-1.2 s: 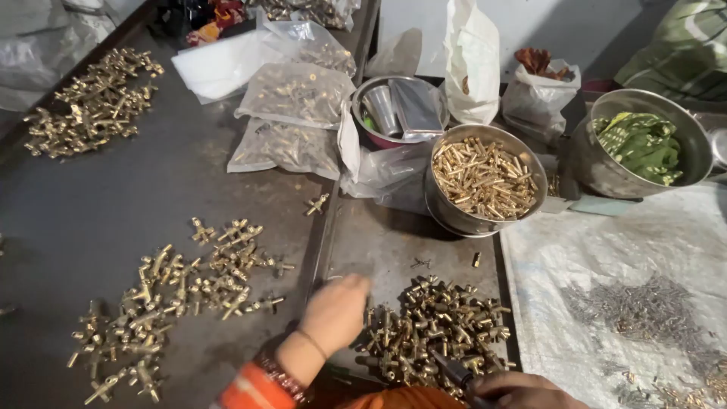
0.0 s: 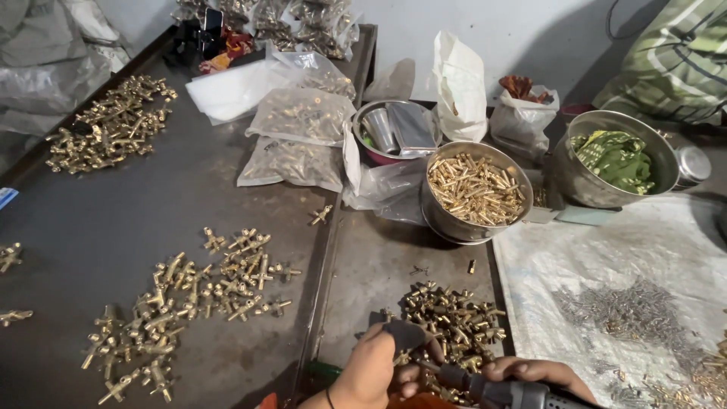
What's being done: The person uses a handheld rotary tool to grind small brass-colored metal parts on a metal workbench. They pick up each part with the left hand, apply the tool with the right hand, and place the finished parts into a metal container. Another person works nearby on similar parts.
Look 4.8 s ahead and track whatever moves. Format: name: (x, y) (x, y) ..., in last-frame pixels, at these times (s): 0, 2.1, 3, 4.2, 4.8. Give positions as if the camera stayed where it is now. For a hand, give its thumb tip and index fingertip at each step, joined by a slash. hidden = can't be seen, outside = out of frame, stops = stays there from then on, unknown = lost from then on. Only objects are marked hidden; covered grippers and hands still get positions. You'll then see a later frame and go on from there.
grey handheld rotary tool: (517, 395) (461, 401) (452, 405) (488, 401) (489, 404)
brass cross-shaped fitting: hidden hidden (402, 352) (389, 365) (391, 364)
left hand: (416, 327)/(430, 349) (304, 297)/(302, 283) (382, 380)/(397, 350) (393, 320)/(410, 336) (396, 324)/(415, 347)
right hand: (563, 396)/(527, 374) outside outside (527, 403)/(492, 386) (529, 397)/(491, 386)

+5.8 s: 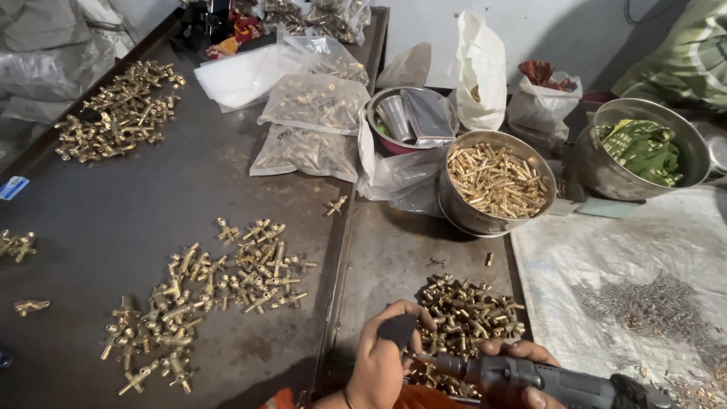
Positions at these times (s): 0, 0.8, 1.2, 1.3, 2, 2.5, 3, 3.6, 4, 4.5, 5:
grey handheld rotary tool: (540, 384) (460, 387) (467, 390) (478, 392) (508, 391) (495, 374) (496, 377) (526, 377) stops
brass cross-shaped fitting: (407, 354) (410, 356) (406, 333) hidden hidden hidden hidden hidden hidden hidden hidden
brass cross-shaped fitting: hidden hidden hidden hidden hidden (394, 323) (382, 291) (424, 337) stops
left hand: (405, 311)/(429, 328) (406, 321)/(427, 334) (392, 331)/(407, 330) (325, 305)/(327, 281) (377, 347)/(382, 335) (384, 324)/(389, 311) (381, 267)/(385, 256) (425, 314)/(437, 319) (423, 313)/(439, 325) (425, 313)/(444, 330) (426, 310)/(444, 332)
right hand: (528, 389)/(515, 349) (508, 401)/(504, 396) (513, 402)/(499, 396) (529, 404)/(505, 390) (543, 397)/(514, 382) (526, 378)/(500, 365) (527, 380)/(504, 370) (555, 374)/(523, 361) (548, 378)/(518, 366) (552, 377)/(521, 363) (559, 380)/(522, 367)

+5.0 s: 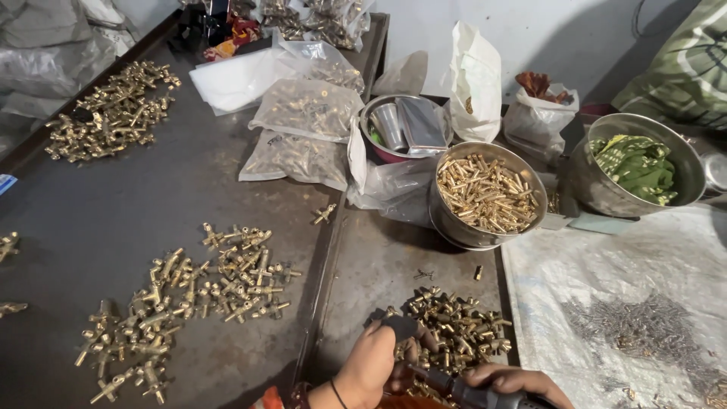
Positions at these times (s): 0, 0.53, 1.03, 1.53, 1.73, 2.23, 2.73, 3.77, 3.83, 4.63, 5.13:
grey handheld rotary tool: (502, 399) (501, 403) (470, 400) (447, 398) outside (535, 397) (531, 396) (537, 405) (537, 406) (529, 397) (519, 405)
brass cross-shaped fitting: (403, 354) (402, 356) (406, 361) (407, 374) hidden hidden hidden hidden hidden hidden hidden
left hand: (408, 323)/(425, 346) (408, 321)/(428, 346) (420, 325)/(431, 347) (409, 347)/(424, 361) (336, 325)/(347, 328) (257, 313)/(249, 298) (344, 327)/(350, 307) (360, 325)/(362, 322) (361, 326)/(364, 322) (385, 317)/(400, 312) (385, 309)/(399, 326)

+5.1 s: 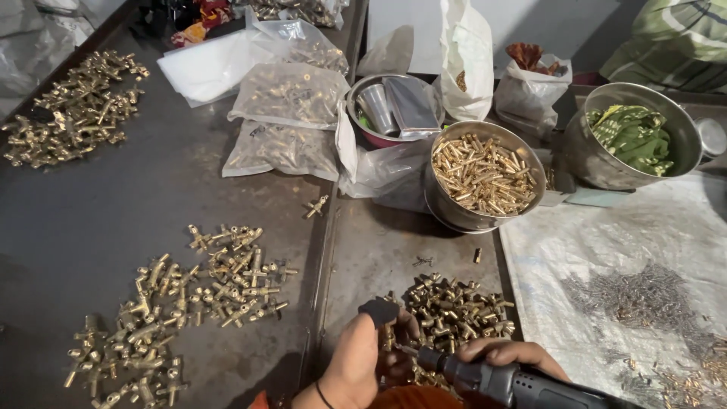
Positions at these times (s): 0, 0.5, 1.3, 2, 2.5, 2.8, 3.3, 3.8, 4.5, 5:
grey handheld rotary tool: (528, 389) (530, 397) (493, 408) outside outside outside outside outside outside outside
brass cross-shaped fitting: hidden hidden hidden (389, 300) (430, 353) (443, 368) (461, 388) hidden hidden hidden
left hand: (387, 303)/(403, 320) (397, 309)/(414, 334) (333, 313)/(332, 304) (387, 301)/(397, 295) (442, 320)/(457, 352) (455, 324)/(482, 364) (463, 375)/(493, 372) (343, 294)/(336, 288) (367, 323)/(374, 320) (379, 315)/(392, 302)
right hand: (543, 372)/(499, 356) (556, 391)/(508, 369) outside/(496, 400) outside/(519, 400) outside/(557, 386) outside/(571, 394) outside/(568, 394) outside/(533, 406) outside outside/(477, 405)

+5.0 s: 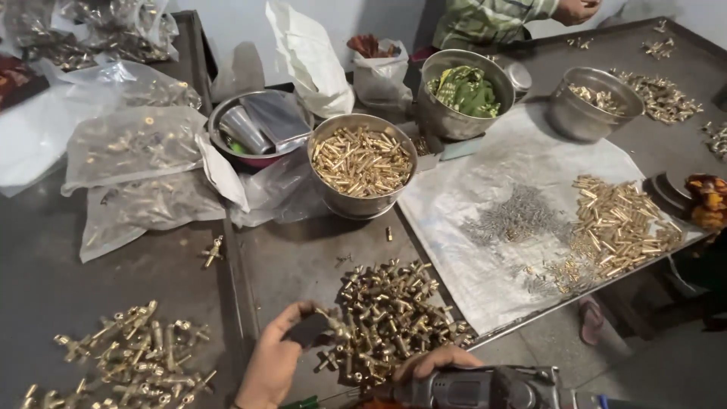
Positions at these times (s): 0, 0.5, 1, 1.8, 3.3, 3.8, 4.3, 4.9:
grey handheld rotary tool: (477, 390) (490, 375) (470, 334) (456, 341) (448, 344) (483, 339) (430, 361) (444, 365)
brass cross-shaped fitting: (334, 326) (366, 348) (380, 308) hidden hidden hidden hidden hidden
brass cross-shaped fitting: hidden hidden hidden hidden (341, 312) (372, 327) (372, 341) hidden
left hand: (313, 329)/(322, 311) (360, 321)/(378, 334) (373, 279)/(394, 295) (327, 331)/(332, 311) (329, 300)/(339, 288) (368, 295)/(385, 316) (374, 310)/(393, 327) (285, 346)/(280, 347)
right hand: (456, 385)/(425, 370) (510, 362)/(456, 352) (496, 332)/(467, 329) (467, 342)/(447, 334) (453, 351)/(432, 345) (507, 325)/(470, 318) (496, 355)/(470, 350) (472, 363)/(448, 357)

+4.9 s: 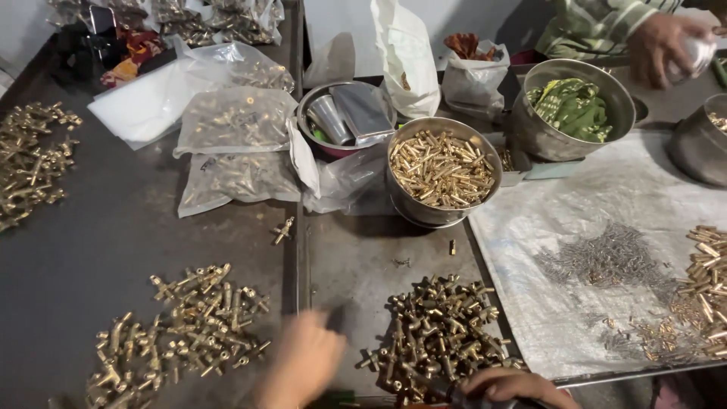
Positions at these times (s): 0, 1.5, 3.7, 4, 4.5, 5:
grey handheld rotary tool: (488, 401) (557, 375) hidden hidden hidden (473, 349)
left hand: (331, 337)/(326, 336) (384, 305)/(393, 290) (246, 329)/(239, 316) (289, 303)/(284, 279) (380, 304)/(393, 284) (399, 302)/(404, 296)
right hand: (521, 408)/(495, 394) (575, 375)/(517, 357) unknown

